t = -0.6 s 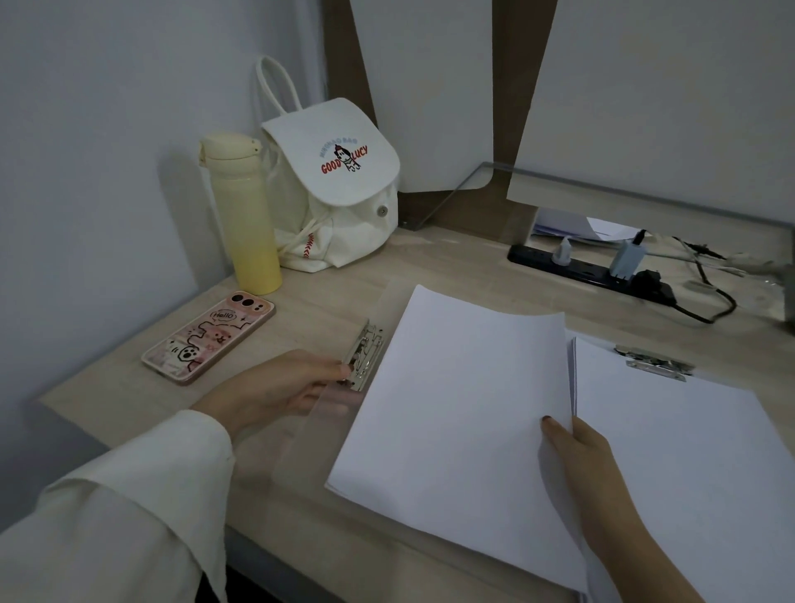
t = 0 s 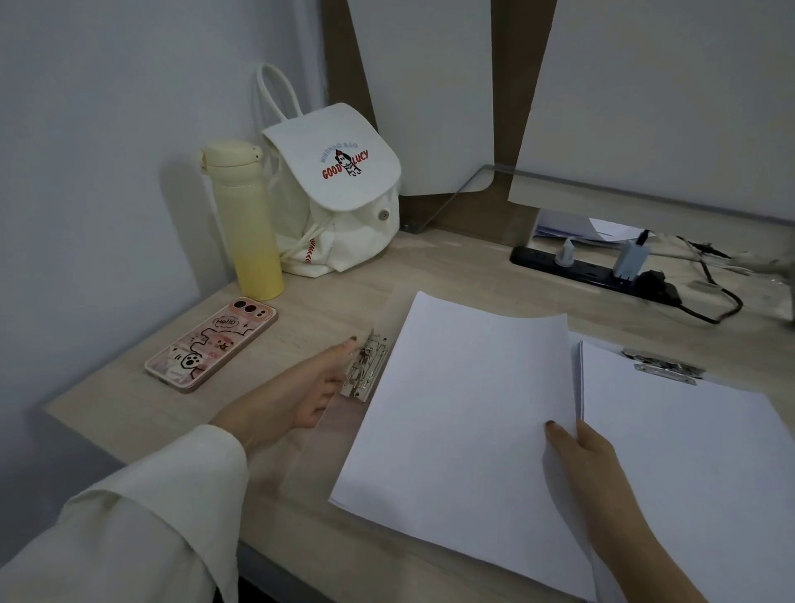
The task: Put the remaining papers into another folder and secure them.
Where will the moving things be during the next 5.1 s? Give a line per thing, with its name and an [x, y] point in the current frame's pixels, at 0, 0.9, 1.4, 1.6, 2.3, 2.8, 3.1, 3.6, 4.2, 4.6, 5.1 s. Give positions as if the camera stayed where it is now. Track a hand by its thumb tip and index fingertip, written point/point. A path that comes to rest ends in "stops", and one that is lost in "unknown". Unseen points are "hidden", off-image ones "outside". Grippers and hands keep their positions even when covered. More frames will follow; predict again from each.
stack of white paper sheets: [467, 433] [453, 415] [446, 421] [447, 422] [446, 420] [446, 422] [444, 420] [438, 407] hidden hidden hidden
translucent plastic folder with metal clips: [581, 460] [576, 446] [572, 451] [573, 451] [569, 452] [570, 453] [569, 450] [577, 448] [730, 466] [737, 513] [691, 504]
left hand: [359, 345]/[364, 372] [391, 289]/[373, 345] [380, 302]/[383, 330] [374, 301]/[376, 330] [361, 355]/[351, 391] [363, 381]/[358, 398] [364, 385]/[364, 397] [373, 341]/[379, 358] outside [740, 471]/[738, 452] [598, 445]/[552, 405]
right hand: [549, 424]/[541, 440] [534, 407]/[515, 412] [528, 408]/[521, 427] [529, 411]/[528, 431] [528, 411]/[526, 432] [528, 413]/[532, 436] [527, 410]/[523, 416] [510, 421]/[526, 390] outside/[693, 361] outside outside

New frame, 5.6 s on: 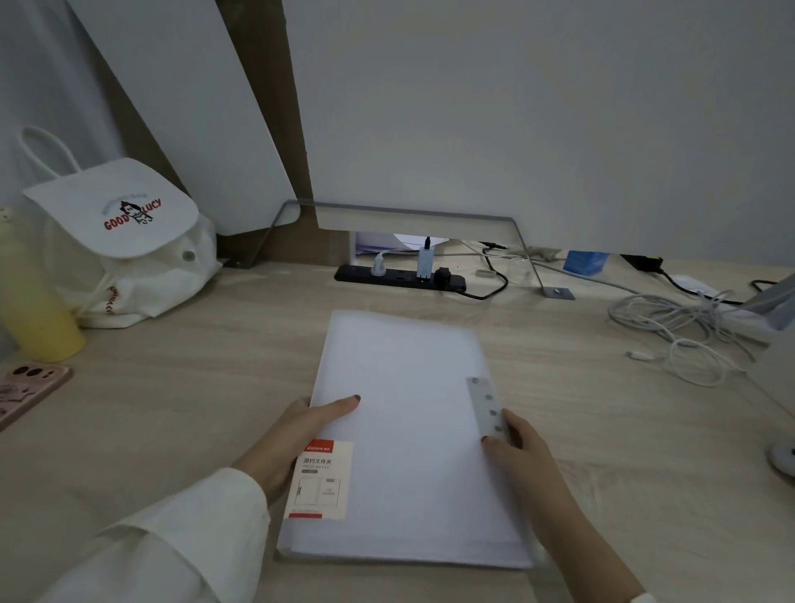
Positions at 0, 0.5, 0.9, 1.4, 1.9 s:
translucent plastic folder with metal clips: [404, 433] [324, 373] [247, 337] [251, 317] [243, 312]
left hand: [364, 403]/[355, 411] [287, 344]/[272, 339] [220, 307]/[210, 318] [238, 335]/[241, 296] [243, 378]/[254, 327]
right hand: [490, 441]/[490, 418] [410, 376]/[405, 379] [324, 336]/[321, 343] [312, 323]/[318, 329] [316, 331]/[331, 327]

